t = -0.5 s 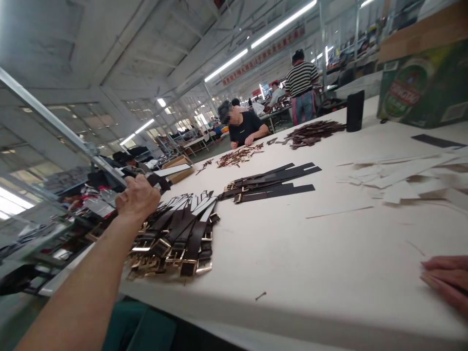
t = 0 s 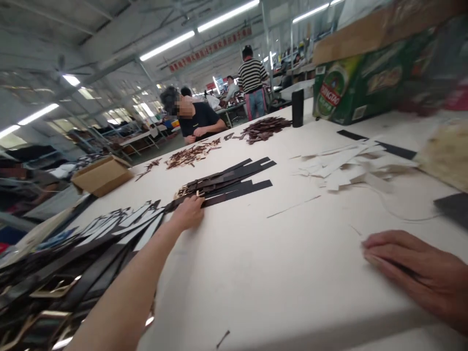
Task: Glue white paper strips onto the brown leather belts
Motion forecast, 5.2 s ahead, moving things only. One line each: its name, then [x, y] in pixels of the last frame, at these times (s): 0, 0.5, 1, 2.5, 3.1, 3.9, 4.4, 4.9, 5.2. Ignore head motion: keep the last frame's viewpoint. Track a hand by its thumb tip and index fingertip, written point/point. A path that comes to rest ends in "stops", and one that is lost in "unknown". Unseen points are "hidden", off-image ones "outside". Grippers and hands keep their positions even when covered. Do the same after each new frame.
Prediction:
brown leather belt with buckle: [228, 195] [213, 212] [305, 266] [314, 257] [314, 257] [292, 256] [292, 256] [293, 254] [295, 252]
white paper strip: [294, 206] [294, 206] [294, 206] [333, 219] [389, 245] [314, 251] stops
left hand: [203, 210]/[205, 201] [203, 215]/[200, 215] [282, 258]/[272, 266] [324, 249]/[304, 239] [340, 284]/[320, 262] [291, 259]/[296, 252] [290, 258]/[294, 251] [290, 257]/[298, 250] [292, 259]/[305, 256]
right hand: [376, 261]/[365, 258] [387, 259]/[372, 254] [358, 288]/[340, 253] [373, 216]/[365, 214] [421, 225]/[400, 214] [338, 258]/[323, 256] [335, 258]/[323, 256] [334, 257]/[325, 259] [333, 254]/[327, 257]

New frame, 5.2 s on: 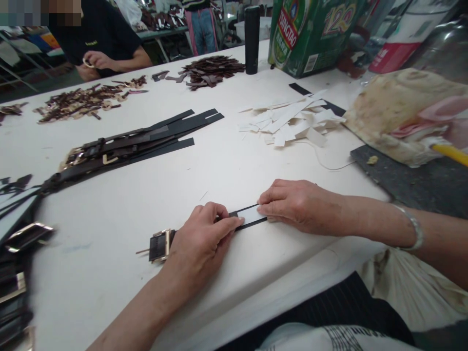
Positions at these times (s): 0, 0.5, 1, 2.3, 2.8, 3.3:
brown leather belt with buckle: [234, 220] [234, 218] [235, 217] [248, 229] hidden hidden
white paper strip: [253, 214] [261, 211] [267, 208] [283, 218] hidden hidden
left hand: [230, 229]/[244, 221] [230, 229]/[243, 221] [230, 229]/[241, 219] [226, 260]/[208, 233] unknown
right hand: [270, 214]/[264, 217] [288, 210]/[283, 211] [300, 204]/[296, 205] unknown

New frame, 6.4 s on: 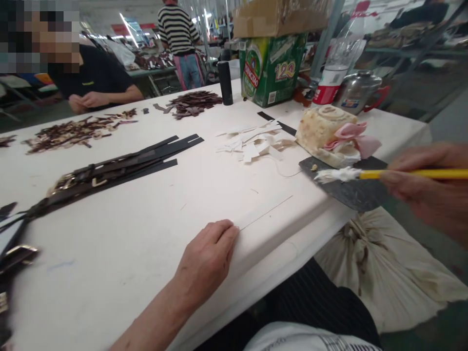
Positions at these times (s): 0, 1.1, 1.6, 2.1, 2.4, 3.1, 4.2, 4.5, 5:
yellow glue brush: [395, 175] [320, 158] [307, 157] [293, 156] [284, 156] [245, 182] [353, 110] [332, 125] [277, 152]
white paper strip: hidden hidden hidden [249, 191] [249, 199] [243, 206] [250, 199] stops
white paper strip: hidden hidden hidden hidden hidden hidden [252, 146] [245, 179] [235, 199]
left hand: [231, 239]/[240, 230] [232, 239]/[236, 234] [252, 159]/[240, 154] [225, 203]/[223, 200] [222, 218]/[225, 209] [222, 219]/[225, 221] [249, 163]/[241, 160] [224, 200]/[225, 193] [220, 210]/[224, 206]
right hand: [392, 173]/[396, 172] [301, 169]/[308, 171] unknown

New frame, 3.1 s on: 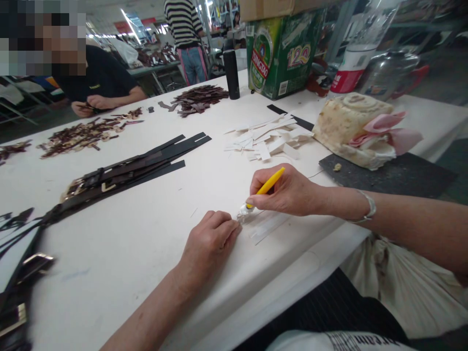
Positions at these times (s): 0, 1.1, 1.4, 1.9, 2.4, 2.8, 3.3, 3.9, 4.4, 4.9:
yellow glue brush: [263, 190] [405, 109] [373, 125] [303, 157] [251, 183] [287, 162] [357, 83] [383, 76] [338, 108] [256, 158]
white paper strip: [260, 214] [267, 208] stops
white paper strip: hidden [265, 145] [260, 184] [250, 206] [252, 206] [256, 200] stops
white paper strip: hidden hidden hidden hidden hidden hidden hidden [278, 137] [252, 184] [243, 193]
left hand: [237, 229]/[240, 230] [262, 164]/[253, 161] [237, 206]/[238, 198] [234, 218]/[238, 213] [228, 225]/[236, 222] [228, 222]/[235, 221] [242, 155]/[244, 152] [270, 141]/[267, 150] [234, 189]/[237, 196] [211, 210]/[221, 208]
right hand: [252, 201]/[257, 201] [355, 120]/[360, 127] [338, 134]/[343, 139] [281, 166]/[288, 169] [247, 192]/[249, 192] [283, 171]/[285, 171] [322, 99]/[327, 106] [341, 86]/[344, 94] [306, 117]/[310, 123] [246, 167]/[251, 168]

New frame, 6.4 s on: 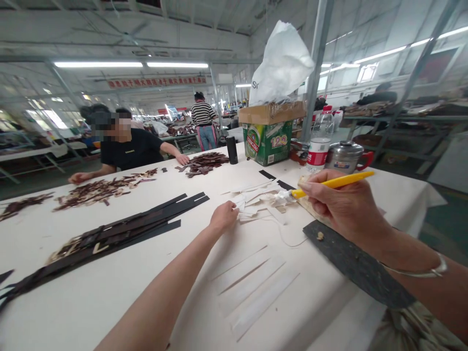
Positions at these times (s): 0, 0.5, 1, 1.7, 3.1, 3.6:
yellow glue brush: [329, 184] hidden hidden [425, 199] hidden hidden
left hand: [237, 210]/[235, 209] [205, 264]/[188, 238] [197, 257]/[194, 240] [269, 206]/[270, 209] unknown

